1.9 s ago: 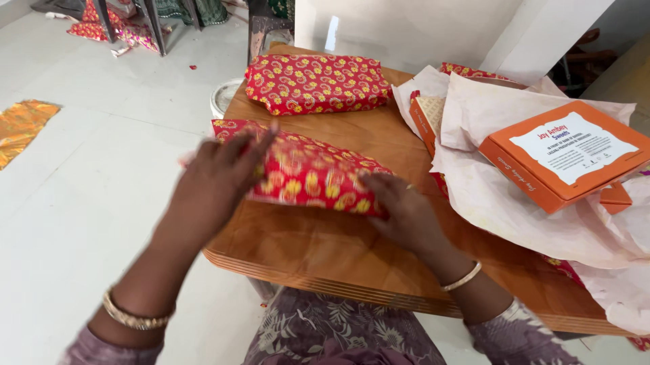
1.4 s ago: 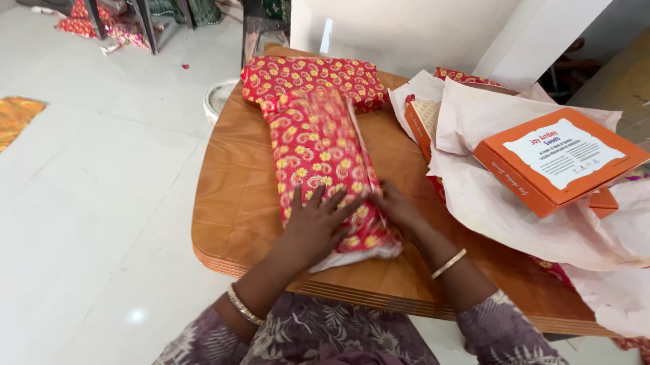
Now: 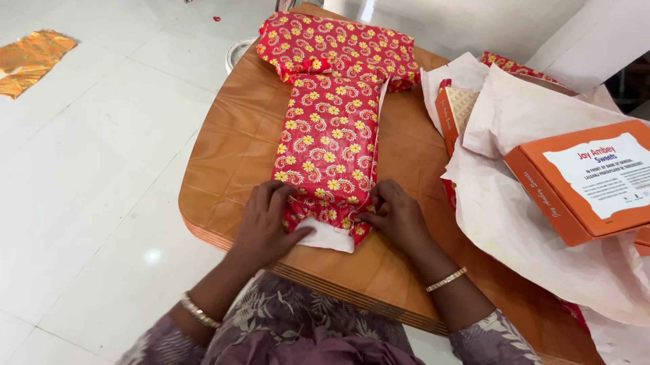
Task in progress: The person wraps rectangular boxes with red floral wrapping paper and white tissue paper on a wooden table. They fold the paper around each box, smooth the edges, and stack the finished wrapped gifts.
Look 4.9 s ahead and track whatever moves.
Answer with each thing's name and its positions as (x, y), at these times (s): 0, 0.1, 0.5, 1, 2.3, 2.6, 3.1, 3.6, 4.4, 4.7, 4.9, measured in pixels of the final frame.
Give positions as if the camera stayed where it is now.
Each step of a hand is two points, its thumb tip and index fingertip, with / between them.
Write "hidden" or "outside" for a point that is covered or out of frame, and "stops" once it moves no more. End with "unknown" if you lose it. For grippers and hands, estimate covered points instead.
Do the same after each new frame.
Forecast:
left hand: (309, 228)/(292, 186) (305, 220)/(286, 181) (264, 241)/(276, 218) (259, 224)/(276, 214) (294, 216)/(302, 207) (301, 238)/(300, 213) (297, 223)/(298, 212) (308, 222)/(304, 211) (339, 196)/(323, 189) (347, 197)/(332, 186) (344, 181)/(342, 148)
right hand: (358, 219)/(379, 202) (358, 218)/(380, 202) (357, 220)/(375, 204) (367, 235)/(358, 217) (360, 224)/(358, 217) (361, 226)/(352, 218) (348, 232)/(349, 222) (353, 213)/(357, 205) (390, 106)/(398, 108) (358, 94)/(370, 92) (357, 92)/(370, 90)

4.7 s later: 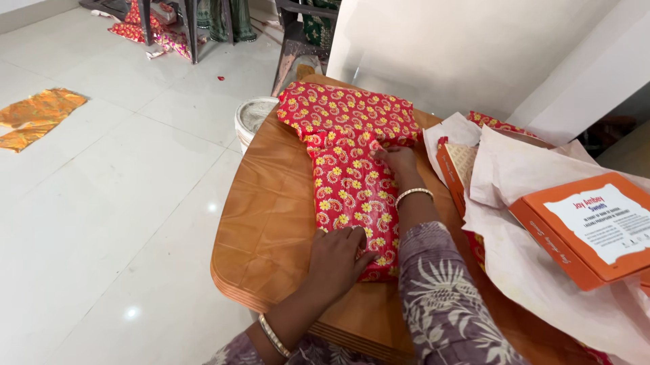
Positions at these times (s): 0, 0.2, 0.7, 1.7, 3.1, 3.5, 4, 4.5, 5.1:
box wrapped in red floral paper: (353, 198) (358, 192) (364, 204) (370, 205) (362, 218) (363, 247) (446, 209) (387, 117) (379, 84)
left hand: (378, 258)/(362, 246) (372, 240)/(369, 209) (369, 165)/(364, 160) (355, 139)/(353, 128) (332, 164)/(317, 133) (344, 288)/(300, 246) (328, 240)/(319, 203) (326, 134)/(350, 112) (323, 124)/(353, 106)
right hand: (372, 155)/(382, 152) (372, 153)/(382, 150) (380, 146)/(395, 149) (376, 152)/(381, 159) (342, 168)/(352, 156) (345, 178)/(357, 169) (469, 139)/(494, 130) (432, 128)/(426, 118) (411, 121)/(400, 119)

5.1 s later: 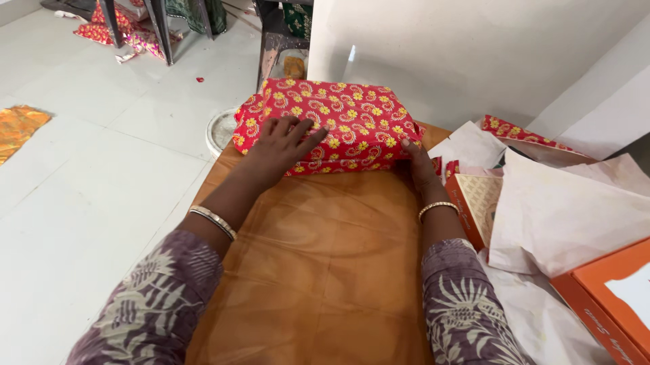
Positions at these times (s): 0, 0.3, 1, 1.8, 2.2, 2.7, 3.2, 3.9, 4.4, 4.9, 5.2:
box wrapped in red floral paper: (335, 120) (331, 106) (268, 269) stops
orange Jay Ambey Sweets box: (617, 294) (617, 294) outside (486, 320) (380, 258) (245, 251) (350, 358) (414, 342) outside outside outside
red floral wrapping sheet with white back: (554, 259) (554, 259) (554, 259) (554, 259) (586, 299) (444, 244) (433, 310) (379, 348) (388, 272) (373, 240) (379, 271)
left hand: (287, 150)/(323, 127) (295, 171)/(318, 121) (386, 295)/(396, 247) (355, 284)/(369, 251) (302, 272)/(307, 237) (163, 314)/(177, 255) (254, 353)/(255, 286) (289, 297)/(306, 270) (277, 313)/(293, 298) (283, 329)/(289, 314) (278, 362)/(290, 333)
right hand: (403, 138)/(392, 131) (396, 132)/(396, 128) (524, 249)/(541, 199) outside/(446, 336) outside outside/(338, 342) outside outside outside (461, 201)/(506, 188) (486, 192)/(489, 181)

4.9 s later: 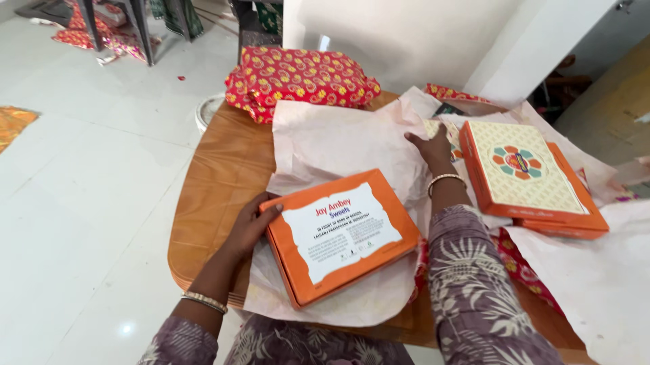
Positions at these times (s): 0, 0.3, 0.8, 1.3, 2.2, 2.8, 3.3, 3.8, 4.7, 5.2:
orange Jay Ambey Sweets box: (340, 233) (344, 238) (366, 201) (387, 189) (368, 208) (372, 210) (370, 211) (367, 217) stops
red floral wrapping sheet with white back: (343, 167) (345, 163) (362, 133) (380, 172) (380, 172) (380, 172) (376, 176) (381, 176) (375, 153) (347, 149)
left hand: (281, 207)/(285, 204) (280, 217)/(287, 205) (315, 166)/(318, 162) (326, 142)/(315, 147) (338, 276)/(328, 220) (331, 313)/(318, 227) (321, 274)/(320, 259) (305, 266)/(310, 248) (376, 273)/(392, 255) (377, 269)/(391, 253)
right hand: (408, 137)/(440, 126) (417, 116)/(420, 111) (431, 116)/(469, 85) (433, 243)/(449, 186) (422, 258)/(425, 216) (432, 255)/(431, 217) (449, 296)/(446, 226) (470, 254)/(465, 253) (441, 156)/(453, 143) (403, 118)/(417, 113)

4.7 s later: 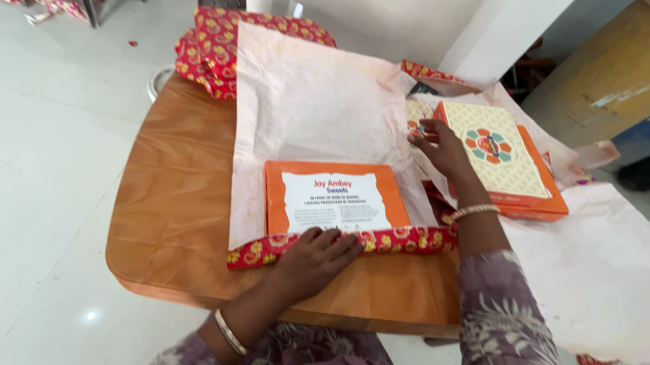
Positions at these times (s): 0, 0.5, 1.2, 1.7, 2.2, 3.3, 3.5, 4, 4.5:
red floral wrapping sheet with white back: (325, 142) (306, 132) (330, 220) (331, 230) (313, 254) (329, 212) (332, 215) (325, 231) (302, 234)
left hand: (341, 263)/(357, 244) (342, 259)/(356, 242) (338, 247)/(349, 237) (300, 247)/(308, 233) (341, 235)/(343, 209) (333, 246)/(327, 187) (330, 249)/(323, 186) (319, 257)/(322, 189) (310, 236)/(315, 208)
right hand: (409, 139)/(422, 125) (372, 98)/(387, 93) (434, 236)/(422, 225) (441, 253)/(418, 242) (427, 269)/(411, 262) (427, 180)/(423, 175) (433, 186)/(427, 181) (347, 259)/(346, 217) (344, 245)/(344, 217)

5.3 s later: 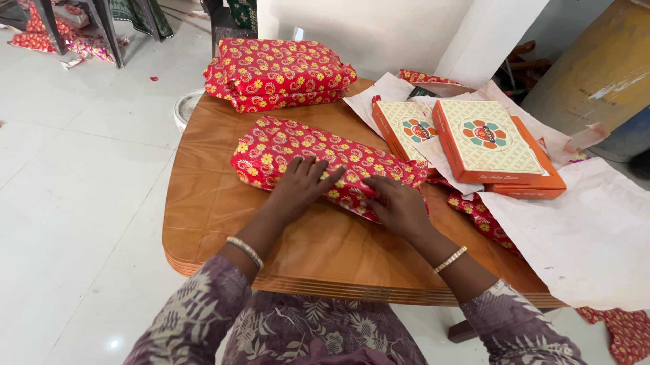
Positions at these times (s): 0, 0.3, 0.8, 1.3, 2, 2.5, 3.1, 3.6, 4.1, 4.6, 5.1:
red floral wrapping sheet with white back: (327, 165) (322, 144) (330, 161) (332, 165) (331, 164) (335, 164) (335, 171) (332, 167) stops
left hand: (321, 190)/(341, 163) (304, 152)/(329, 131) (361, 217)/(362, 185) (365, 247)/(369, 203) (353, 235)/(359, 196) (362, 228)/(375, 202) (374, 259)/(376, 227) (362, 261)/(371, 241) (297, 236)/(309, 219) (309, 226)/(313, 217) (316, 230)/(327, 221)
right hand: (363, 203)/(364, 180) (367, 189)/(360, 141) (366, 172)/(378, 171) (385, 229)/(393, 189) (388, 234)/(369, 220) (395, 234)/(389, 223) (399, 222)/(407, 212) (377, 220)/(375, 221) (379, 225)/(374, 220) (374, 232)/(370, 226) (373, 233)/(370, 227)

